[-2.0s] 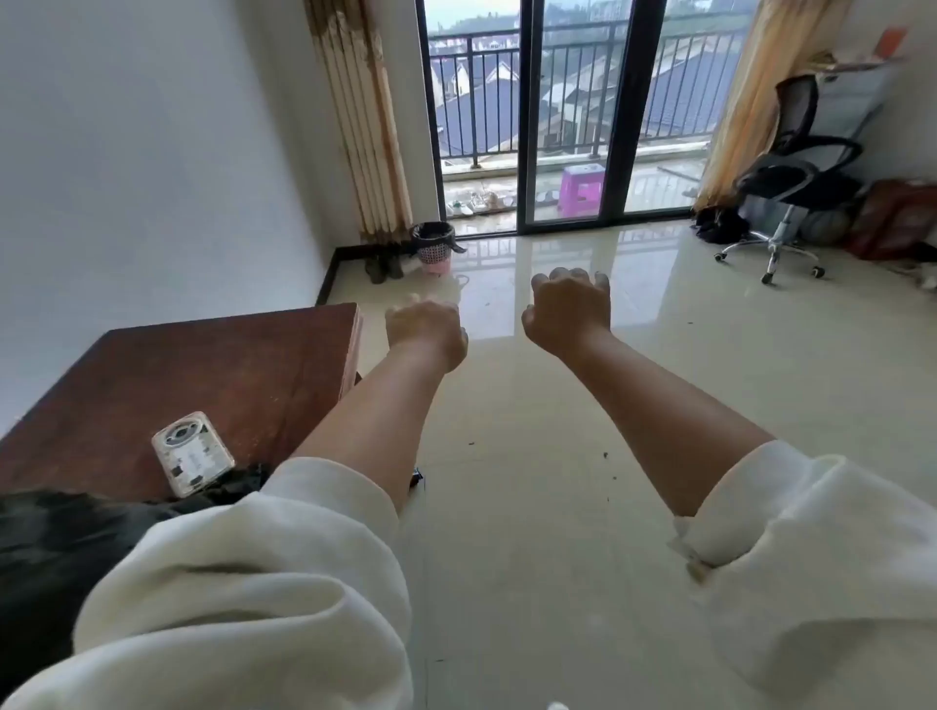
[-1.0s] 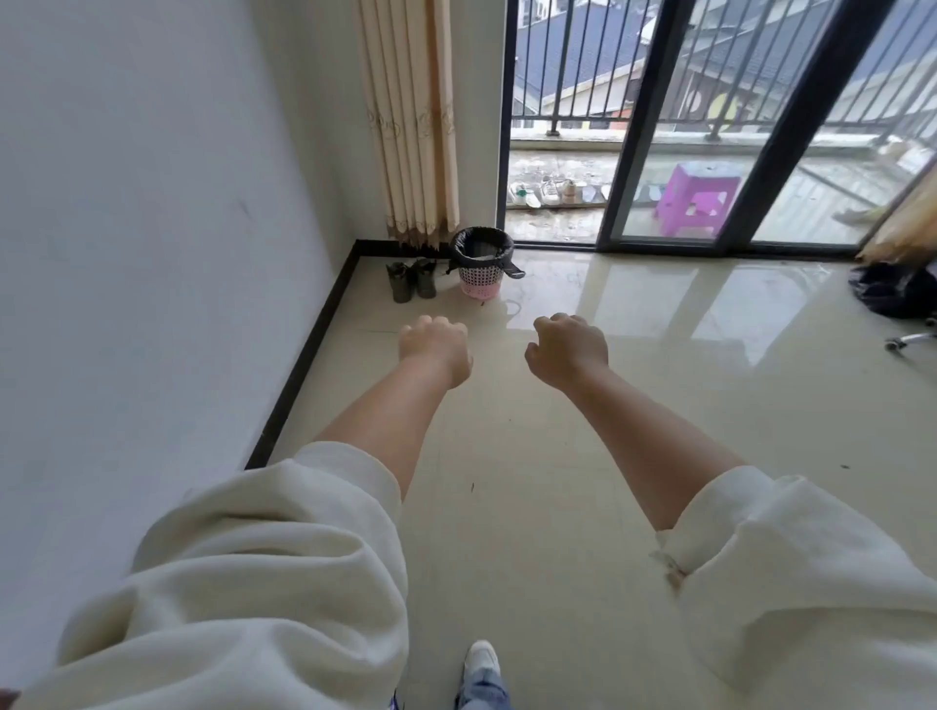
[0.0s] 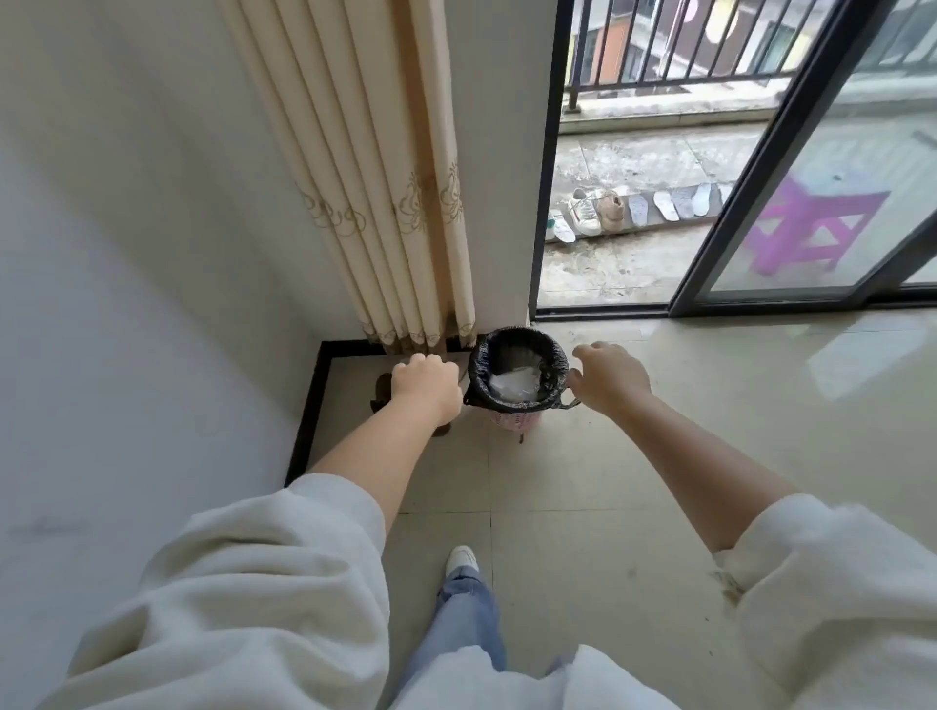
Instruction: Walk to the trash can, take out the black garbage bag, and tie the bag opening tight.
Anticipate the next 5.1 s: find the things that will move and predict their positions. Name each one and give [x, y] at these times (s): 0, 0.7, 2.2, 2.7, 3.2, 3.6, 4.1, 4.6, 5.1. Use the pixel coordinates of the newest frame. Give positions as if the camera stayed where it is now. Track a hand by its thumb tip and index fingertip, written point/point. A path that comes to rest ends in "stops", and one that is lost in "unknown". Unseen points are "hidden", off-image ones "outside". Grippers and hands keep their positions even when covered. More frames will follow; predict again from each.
black garbage bag: [517, 370] [517, 370] [512, 372] [511, 369] [513, 370] [513, 366] [509, 373] [505, 365] [537, 316]
left hand: [455, 382]/[441, 373] [477, 372]/[470, 371] [504, 398]/[494, 400] [491, 372]/[487, 376] [450, 365]/[452, 357] [474, 332]/[481, 326] [466, 345]/[467, 347] [483, 305]/[484, 317] [551, 246]/[542, 246]
right hand: [577, 367]/[578, 359] [525, 389]/[532, 388] [526, 407]/[535, 401] [525, 373]/[531, 374] [573, 385]/[578, 373] [557, 333]/[548, 328] [529, 367]/[540, 354] [535, 309]/[533, 317] [615, 219]/[602, 226]

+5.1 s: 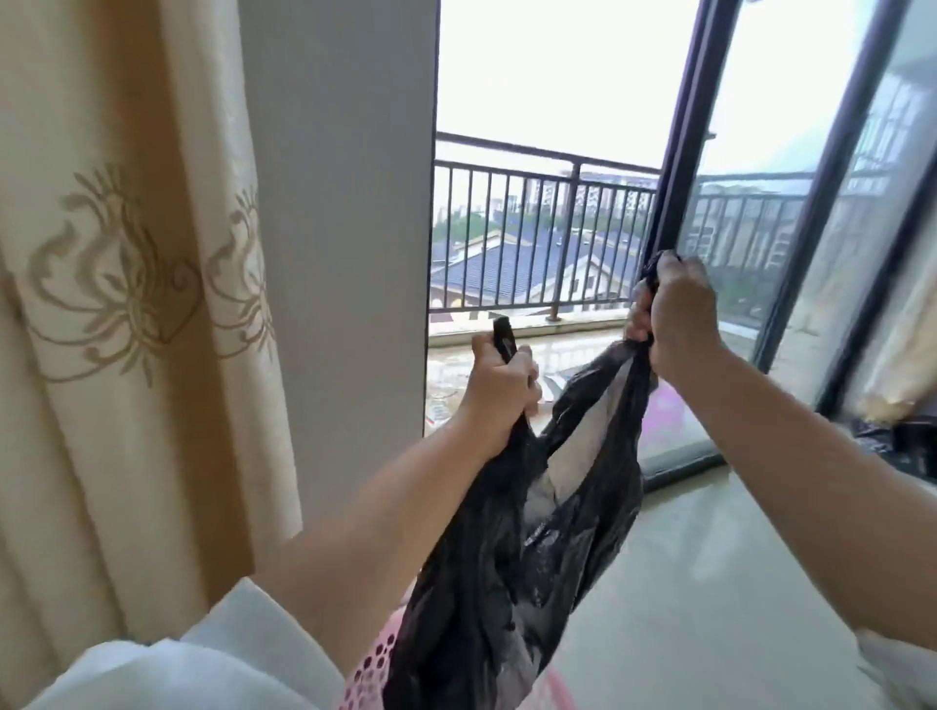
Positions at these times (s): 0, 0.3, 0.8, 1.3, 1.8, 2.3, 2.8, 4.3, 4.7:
black garbage bag: [520, 549] [685, 580] outside outside outside outside outside outside outside
left hand: [524, 358]/[514, 351] [687, 374]/[705, 380] [740, 635]/[747, 635] outside outside outside outside outside outside
right hand: [664, 263]/[658, 268] [822, 338]/[822, 334] [837, 610]/[836, 632] outside outside outside outside outside outside

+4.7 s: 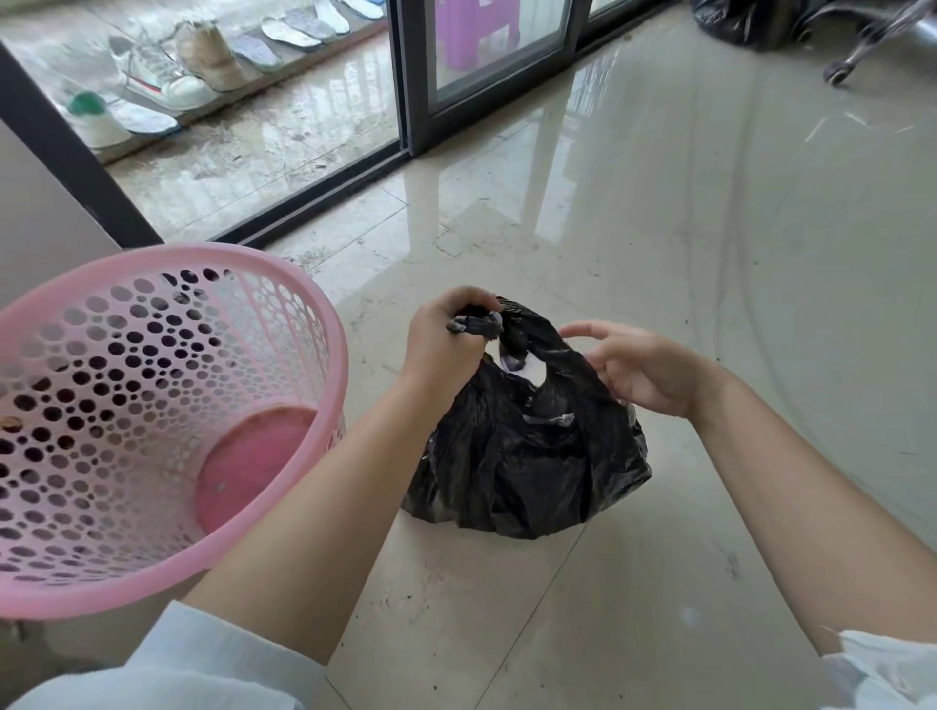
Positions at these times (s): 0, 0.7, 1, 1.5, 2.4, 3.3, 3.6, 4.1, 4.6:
black garbage bag: [524, 447] [526, 459] [527, 457] [542, 439] [573, 457] [507, 477] [510, 479] [510, 470] [576, 501]
left hand: [488, 326]/[504, 315] [499, 358]/[497, 363] [495, 344]/[503, 353] [422, 268]/[436, 312] [516, 368]/[483, 394] [562, 448]/[527, 399] [575, 459]/[514, 398] [537, 393]/[526, 412] [560, 379]/[564, 418]
right hand: [566, 362]/[542, 347] [557, 375]/[572, 389] [579, 397]/[561, 395] [638, 244]/[638, 284] [629, 426]/[661, 436] [652, 368]/[644, 386] [659, 356]/[645, 383] [699, 338]/[672, 350] [608, 343]/[598, 333]

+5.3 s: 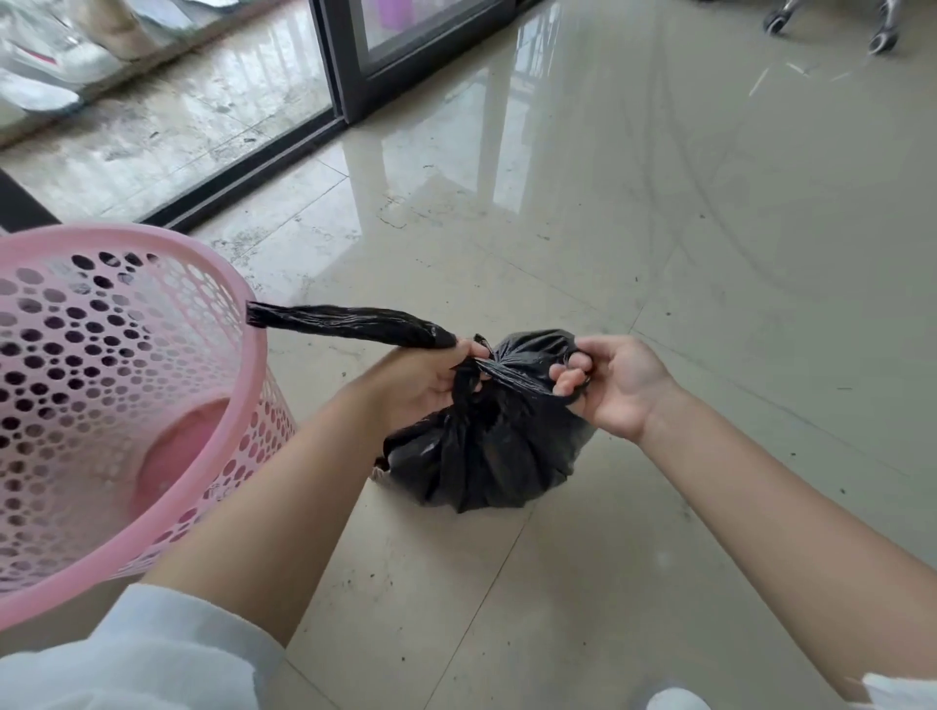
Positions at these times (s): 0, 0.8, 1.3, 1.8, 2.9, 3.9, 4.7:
black garbage bag: [490, 436] [515, 445] [528, 476] [532, 475] [513, 488] [504, 493] outside
left hand: [471, 345]/[490, 355] [496, 413]/[502, 400] [460, 349]/[461, 346] [475, 369]/[494, 355] [488, 369]/[490, 337] [425, 462]/[436, 424] outside
right hand: [569, 342]/[585, 360] [560, 406]/[506, 358] [515, 396]/[527, 409] [530, 417]/[524, 416] [531, 374]/[512, 368] [498, 477]/[541, 473] outside

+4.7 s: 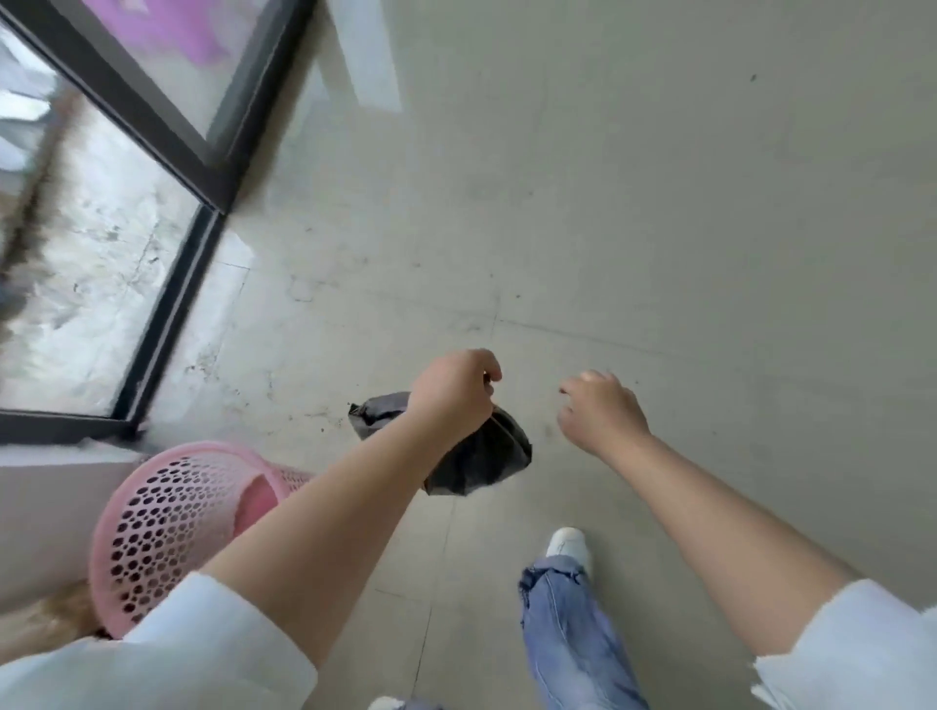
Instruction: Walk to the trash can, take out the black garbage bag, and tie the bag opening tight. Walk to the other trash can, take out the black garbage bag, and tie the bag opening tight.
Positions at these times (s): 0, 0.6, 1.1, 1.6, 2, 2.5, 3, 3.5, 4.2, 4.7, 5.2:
black garbage bag: [461, 447] outside outside outside outside outside outside outside stops

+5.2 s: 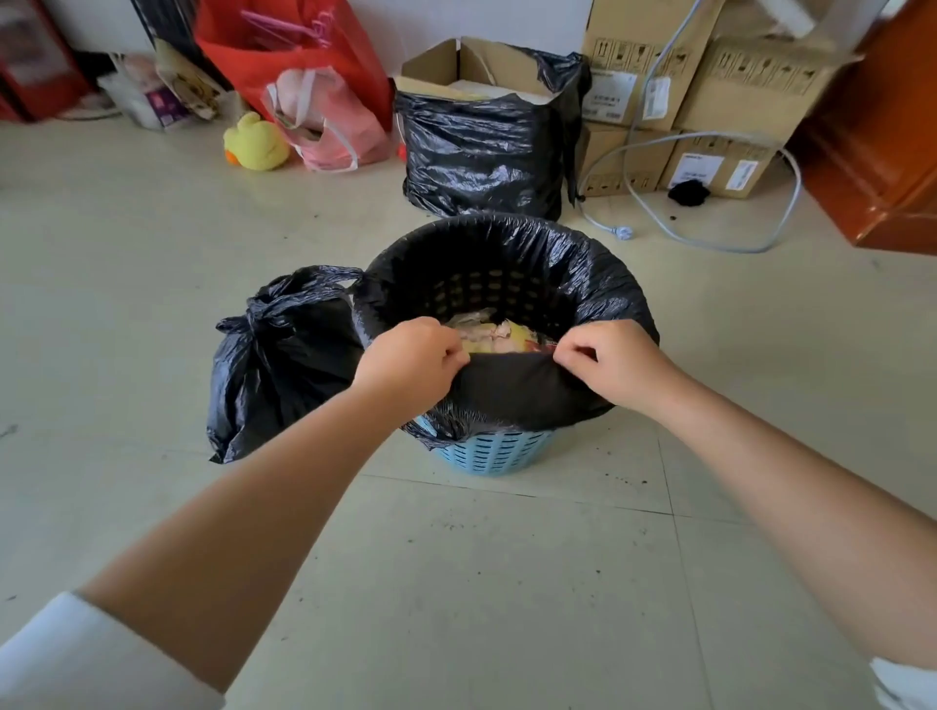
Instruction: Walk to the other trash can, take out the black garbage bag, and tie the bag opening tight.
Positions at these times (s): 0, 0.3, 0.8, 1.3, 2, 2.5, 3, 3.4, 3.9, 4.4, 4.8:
black garbage bag: [502, 325] [496, 322] [499, 313] [495, 314] [503, 313] [511, 312] [516, 313] [505, 316] [491, 325] [520, 289] [500, 145]
left hand: [465, 338]/[454, 352] [440, 329]/[428, 342] [526, 401]/[481, 395] [464, 323]/[453, 353] [482, 380]/[453, 380] [427, 395]/[421, 361] [410, 372]/[417, 381] [361, 356]/[381, 350] [318, 392]/[329, 338] [370, 87]/[371, 11] outside
right hand: [557, 342]/[552, 353] [539, 333]/[547, 330] [562, 321]/[574, 341] [597, 377]/[595, 329] [664, 265]/[643, 269] [670, 304]/[690, 290] [714, 273]/[683, 285] [653, 319]/[657, 317] [688, 235]/[669, 227] outside outside

